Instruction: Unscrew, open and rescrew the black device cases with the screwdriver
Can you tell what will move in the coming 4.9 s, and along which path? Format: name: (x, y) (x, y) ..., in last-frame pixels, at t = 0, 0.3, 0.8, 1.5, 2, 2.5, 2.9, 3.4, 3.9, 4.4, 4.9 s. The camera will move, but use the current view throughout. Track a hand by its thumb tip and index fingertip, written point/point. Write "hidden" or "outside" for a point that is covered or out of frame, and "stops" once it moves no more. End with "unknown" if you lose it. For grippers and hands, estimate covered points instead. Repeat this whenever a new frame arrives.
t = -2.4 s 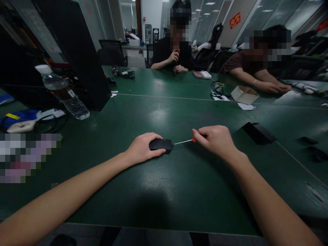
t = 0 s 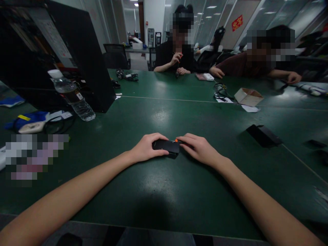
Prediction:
black case base with green circuit board: (170, 155) (170, 155) (170, 155) (170, 155) (170, 155) (165, 161) (297, 160) (298, 169) stops
black case lid with white underside: (167, 146) (167, 145) (151, 125) (150, 126) (150, 127) (151, 127) (164, 133) (171, 149) (182, 150) (298, 159) (295, 160)
left hand: (169, 153)/(168, 142) (169, 152)/(168, 142) (146, 118)/(157, 126) (149, 122)/(155, 124) (149, 122)/(155, 124) (150, 121)/(156, 125) (164, 139)/(165, 131) (168, 152)/(173, 139) (168, 151)/(173, 137) (169, 147)/(173, 145) (170, 148)/(174, 148)
right hand: (181, 145)/(174, 141) (181, 147)/(175, 143) (180, 145)/(176, 140) (180, 143)/(177, 141) (176, 149)/(172, 140) (173, 167)/(163, 154) (290, 162)/(292, 151) (228, 159)/(231, 141) (189, 156)/(180, 145) (299, 162)/(294, 152) (294, 163)/(296, 153)

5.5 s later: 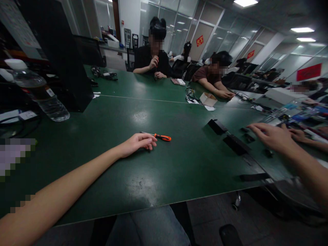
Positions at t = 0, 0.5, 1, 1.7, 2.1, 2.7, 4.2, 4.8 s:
orange and black screwdriver: (158, 136) (158, 136) (158, 136) (158, 136) (158, 136) (167, 147) (167, 111) (168, 113)
black case base with green circuit board: (216, 128) (216, 128) (216, 128) (213, 126) (160, 124) (153, 145) (156, 147) (158, 148)
black case lid: (219, 125) (219, 125) (219, 125) (215, 122) (160, 119) (150, 139) (151, 142) (153, 142)
left hand: (154, 140)/(156, 141) (154, 141)/(157, 142) (153, 141)/(156, 142) (147, 131)/(147, 134) (142, 129)/(140, 123) (150, 140)/(153, 137) (154, 150)/(155, 139) (154, 149)/(155, 139)
right hand: (249, 129)/(246, 130) (233, 131)/(232, 135) (228, 130)/(231, 137) (213, 125)/(216, 125) (159, 126)/(159, 120) (168, 153)/(166, 148) (154, 119)/(153, 123) (158, 114)/(144, 102)

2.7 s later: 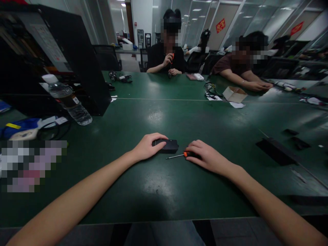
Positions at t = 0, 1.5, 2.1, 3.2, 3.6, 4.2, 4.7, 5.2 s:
orange and black screwdriver: (186, 154) (181, 124) (180, 124) (184, 125) (184, 124) (184, 126) (179, 131) (178, 133)
black case base with green circuit board: (169, 150) (173, 152) stops
left hand: (166, 143)/(169, 140) (170, 154)/(171, 143) stops
right hand: (187, 158)/(183, 152) (171, 123)/(169, 126) (174, 117)/(158, 105) (178, 126)/(172, 122) (178, 122)/(172, 116) (181, 130)/(173, 125) (178, 133)/(174, 136) (177, 135)/(173, 138)

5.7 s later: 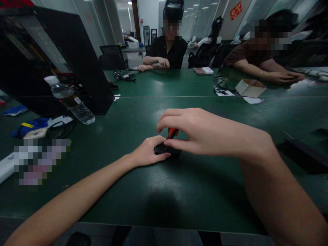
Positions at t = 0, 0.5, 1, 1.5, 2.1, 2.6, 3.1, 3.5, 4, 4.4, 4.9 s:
orange and black screwdriver: (171, 135) (169, 129) (167, 130) (167, 134) (168, 141) (167, 141) (170, 137) (199, 146) (205, 144) (202, 145) (183, 148)
black case lid: (167, 149) (170, 148) (171, 148) (171, 148) (171, 150) (158, 150) (164, 148) (167, 149) stops
left hand: (171, 155)/(171, 145) (166, 148)/(169, 150) (167, 149)/(168, 152) (165, 149)/(168, 152) (165, 151)/(168, 152) (165, 150)/(168, 151) (170, 154)/(171, 143) (171, 156)/(171, 145) stops
right hand: (168, 138)/(162, 138) (158, 138)/(161, 123) (162, 131)/(165, 123) (166, 130)/(168, 129) (171, 139)/(169, 142) (171, 142)/(159, 143) (169, 137)/(174, 136) (200, 144)/(207, 146) (205, 140)/(217, 146) (197, 136)/(204, 148) (185, 141)/(195, 146)

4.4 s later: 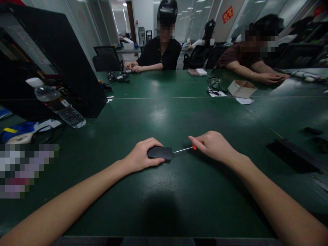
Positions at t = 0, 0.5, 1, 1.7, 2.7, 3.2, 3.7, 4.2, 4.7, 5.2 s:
orange and black screwdriver: (195, 148) (173, 152) (192, 148) (192, 149) (181, 146) (173, 145) (168, 145) (170, 144) (160, 168) (160, 168)
black case base with green circuit board: (167, 160) (167, 160) (167, 160) (166, 160) (166, 160) (166, 160) (166, 160) (166, 160) (166, 160) (156, 154)
black case lid: (160, 152) (161, 152) (160, 152) (160, 151) (160, 151) (159, 151) (159, 151) (159, 151) (143, 131) (142, 132)
left hand: (163, 161)/(163, 150) (164, 161)/(163, 149) (164, 160)/(164, 149) (164, 160)/(163, 149) (164, 160)/(164, 148) (164, 160)/(165, 147) (163, 159)/(164, 146) (162, 159)/(164, 146) (144, 125)/(150, 129) (138, 124)/(146, 127)
right hand: (189, 139)/(197, 150) (177, 145)/(187, 150) (187, 137)/(203, 144) (185, 138)/(198, 152) (179, 150)/(181, 146) (174, 150)/(170, 145) (174, 148)/(167, 143) (174, 147)/(167, 143) (175, 147)/(170, 142) (164, 164)/(160, 145)

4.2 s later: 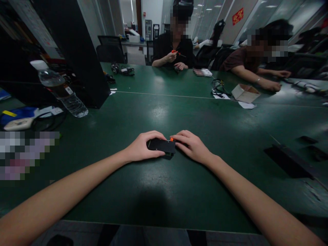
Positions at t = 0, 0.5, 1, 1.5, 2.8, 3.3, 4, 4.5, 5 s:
orange and black screwdriver: (173, 139) (161, 163) stops
black case base with green circuit board: (167, 156) (167, 156) (158, 149) (180, 135) (261, 134) stops
black case lid: (161, 146) (146, 126) (145, 126) (148, 127) (165, 147) (184, 131) (263, 127) (261, 128) (258, 128)
left hand: (164, 154)/(166, 142) (148, 120)/(153, 124) (141, 118)/(149, 122) (150, 128)/(152, 124) (164, 150)/(165, 149) (165, 151)/(168, 140) (163, 149)/(167, 148) (163, 149)/(167, 150) (163, 149)/(167, 152)
right hand: (176, 144)/(168, 139) (176, 143)/(171, 138) (165, 159)/(162, 140) (186, 141)/(180, 126) (172, 151)/(165, 147) (190, 138)/(185, 132) (263, 129)/(269, 127) (265, 130)/(268, 129) (263, 131)/(263, 129)

